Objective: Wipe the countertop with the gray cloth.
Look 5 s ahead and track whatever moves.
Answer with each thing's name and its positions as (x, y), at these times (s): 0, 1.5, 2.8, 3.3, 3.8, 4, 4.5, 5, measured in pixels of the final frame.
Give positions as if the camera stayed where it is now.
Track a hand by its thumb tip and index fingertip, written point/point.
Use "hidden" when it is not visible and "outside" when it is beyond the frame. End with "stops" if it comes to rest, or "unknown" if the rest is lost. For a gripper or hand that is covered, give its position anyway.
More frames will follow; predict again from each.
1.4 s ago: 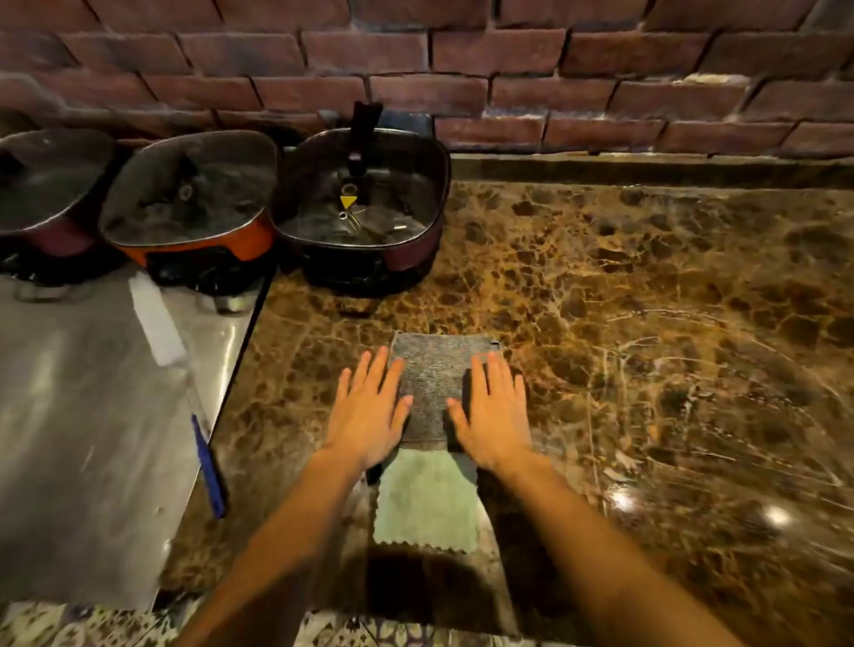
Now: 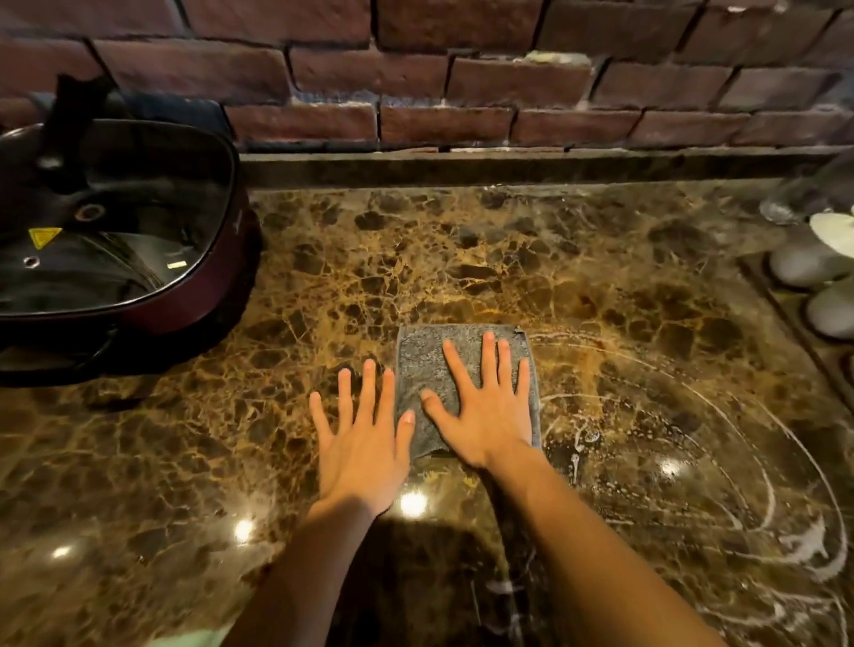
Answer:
gray cloth: (468, 390) outside (498, 352) (566, 587) outside (578, 588) (542, 382) (553, 390)
right hand: (427, 389)/(450, 337) outside/(489, 637) (449, 347)/(474, 305) (500, 584)/(521, 500) outside/(544, 599) (506, 577)/(534, 495) (490, 372)/(513, 327) (500, 378)/(523, 333)

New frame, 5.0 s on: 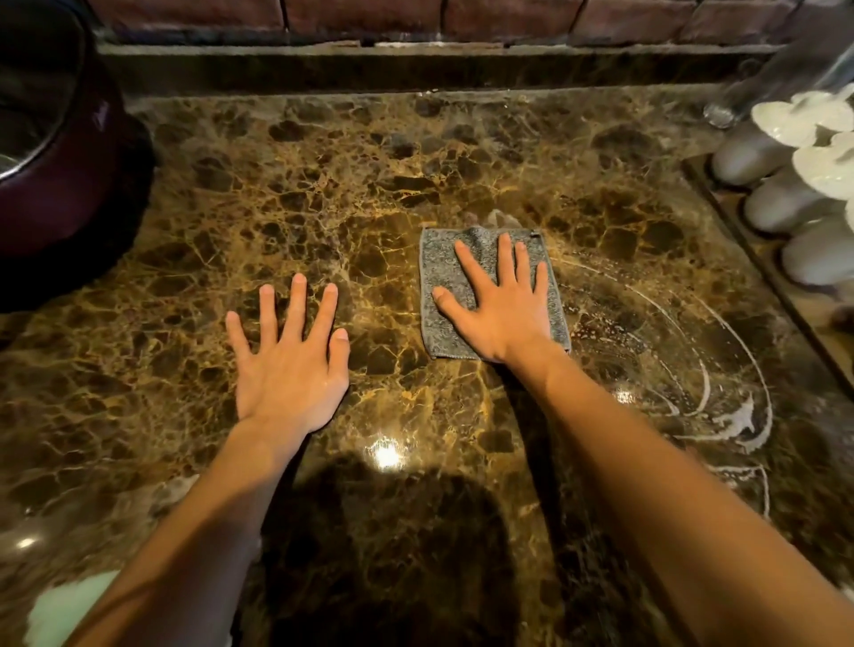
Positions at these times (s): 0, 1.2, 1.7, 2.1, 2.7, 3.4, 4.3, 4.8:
gray cloth: (492, 293) (535, 311) (525, 259) (584, 453) (597, 383) (575, 281) (641, 502) (652, 465)
left hand: (338, 330)/(325, 285) (338, 331)/(325, 286) (338, 328)/(326, 284) (339, 329)/(326, 284) (340, 329)/(327, 285) (429, 321)/(410, 273) (501, 337)/(486, 292) (502, 336)/(488, 292)
right hand: (437, 287)/(462, 242) (481, 304)/(505, 258) (475, 255)/(500, 217) (523, 458)/(545, 384) (539, 376)/(568, 319) (523, 271)/(550, 232) (577, 499)/(604, 423) (587, 451)/(619, 386)

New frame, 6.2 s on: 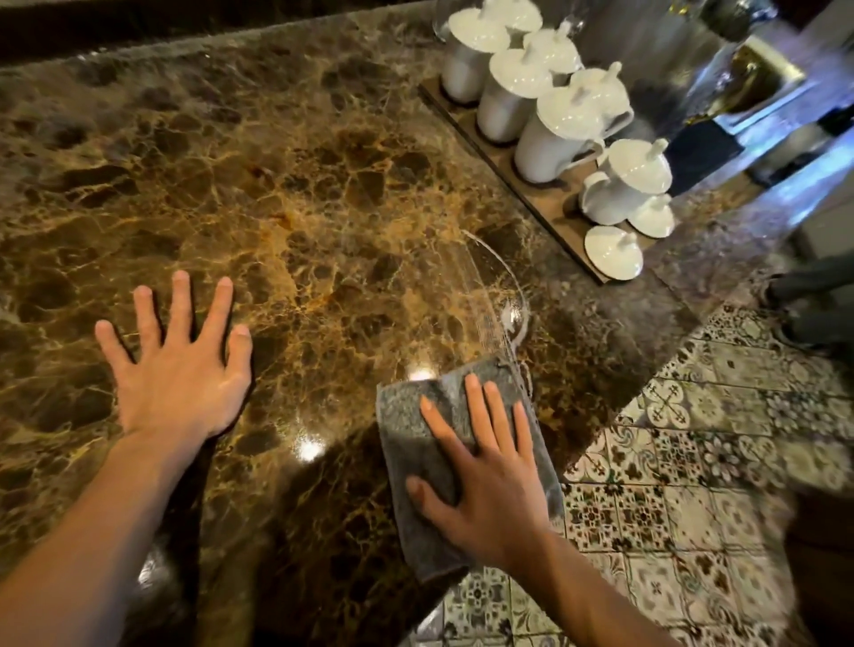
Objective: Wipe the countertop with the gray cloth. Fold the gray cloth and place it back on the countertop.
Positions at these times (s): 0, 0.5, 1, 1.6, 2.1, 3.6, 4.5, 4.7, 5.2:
gray cloth: (467, 466) (464, 348) (446, 224) (502, 451) (506, 373) (526, 474) (527, 470) (531, 438) (288, 392)
left hand: (240, 323)/(218, 280) (239, 323)/(218, 280) (238, 324)/(216, 278) (240, 324)/(218, 281) (239, 324)/(218, 282) (424, 389)/(407, 357) (470, 414)/(469, 416) (456, 375)/(450, 380) (114, 412)/(80, 429)
right hand: (411, 478)/(430, 400) (409, 350)/(430, 290) (395, 219)/(416, 182) (444, 463)/(465, 385) (449, 373)/(475, 310) (483, 471)/(506, 409) (573, 395)/(561, 389) (574, 345)/(562, 339) (365, 292)/(369, 282)

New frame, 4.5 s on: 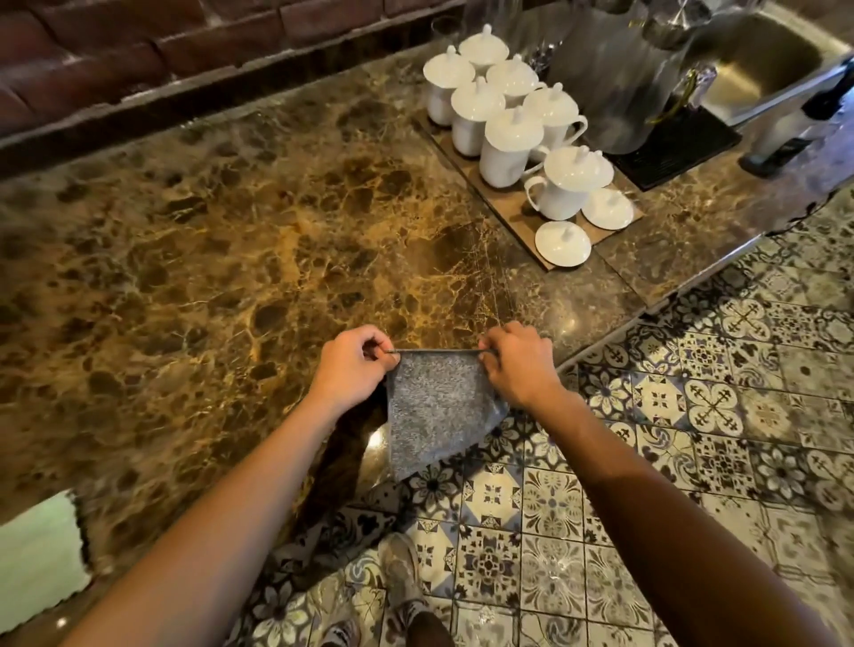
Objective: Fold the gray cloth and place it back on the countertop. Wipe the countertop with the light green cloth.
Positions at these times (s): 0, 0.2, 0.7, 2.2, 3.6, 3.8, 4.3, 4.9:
gray cloth: (442, 404) (432, 375) (243, 316) outside outside stops
light green cloth: (33, 560) (33, 560) (33, 560) (33, 560) (63, 538) (151, 487) (216, 458) (234, 463)
left hand: (397, 359)/(391, 358) (372, 325)/(366, 327) (160, 317)/(145, 321) outside (26, 512)/(28, 508) (113, 461)/(118, 455) (131, 388)/(127, 363) (145, 351)/(133, 317)
right hand: (488, 354)/(483, 350) (473, 311)/(467, 306) (281, 262)/(287, 257) (6, 382)/(11, 363) (59, 497)/(62, 486) (147, 444)/(154, 438) (169, 453)/(203, 408) (182, 470)/(217, 423)

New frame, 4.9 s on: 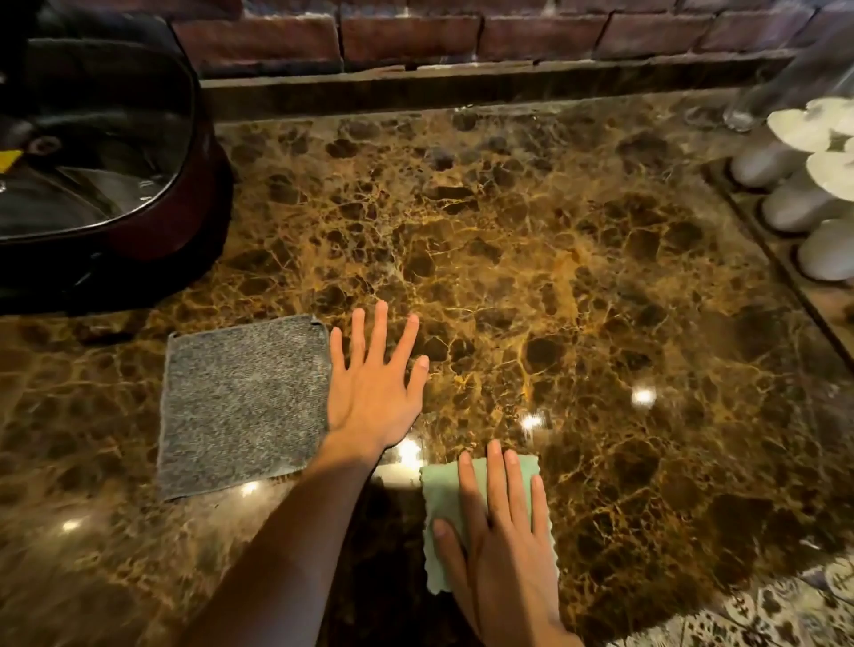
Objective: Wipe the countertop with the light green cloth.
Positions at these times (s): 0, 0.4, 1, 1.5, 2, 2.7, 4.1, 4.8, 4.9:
light green cloth: (488, 522) (467, 322) (450, 256) (519, 569) (519, 369) (525, 351) (553, 286) (606, 504) (603, 443)
right hand: (442, 515)/(468, 461) (430, 311)/(450, 271) (408, 253)/(424, 218) (461, 573)/(478, 503) (475, 357)/(496, 315) (482, 347)/(498, 307) (512, 281)/(528, 248) (554, 499)/(572, 442) (557, 435)/(576, 385)

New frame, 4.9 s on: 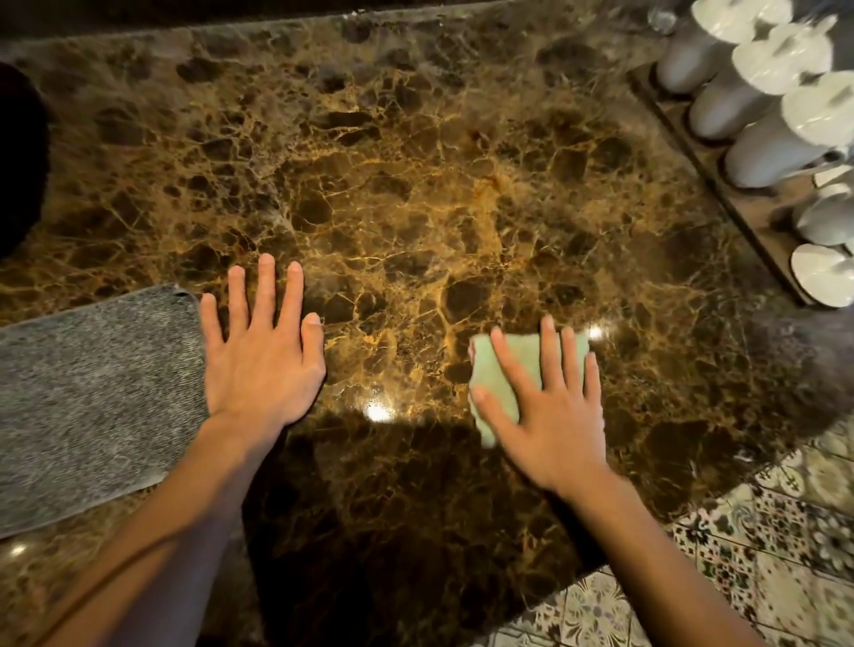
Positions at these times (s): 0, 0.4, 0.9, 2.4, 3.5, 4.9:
light green cloth: (534, 390) (518, 187) (534, 259) (558, 181) (616, 320) (687, 357)
left hand: (308, 316)/(287, 266) (309, 314)/(287, 265) (308, 315)/(286, 263) (458, 292)/(444, 246) stops
right hand: (483, 388)/(502, 329) (472, 185)/(495, 154) (486, 263)/(504, 219) (517, 173)/(533, 143) (571, 307)/(593, 263) (645, 349)/(661, 304)

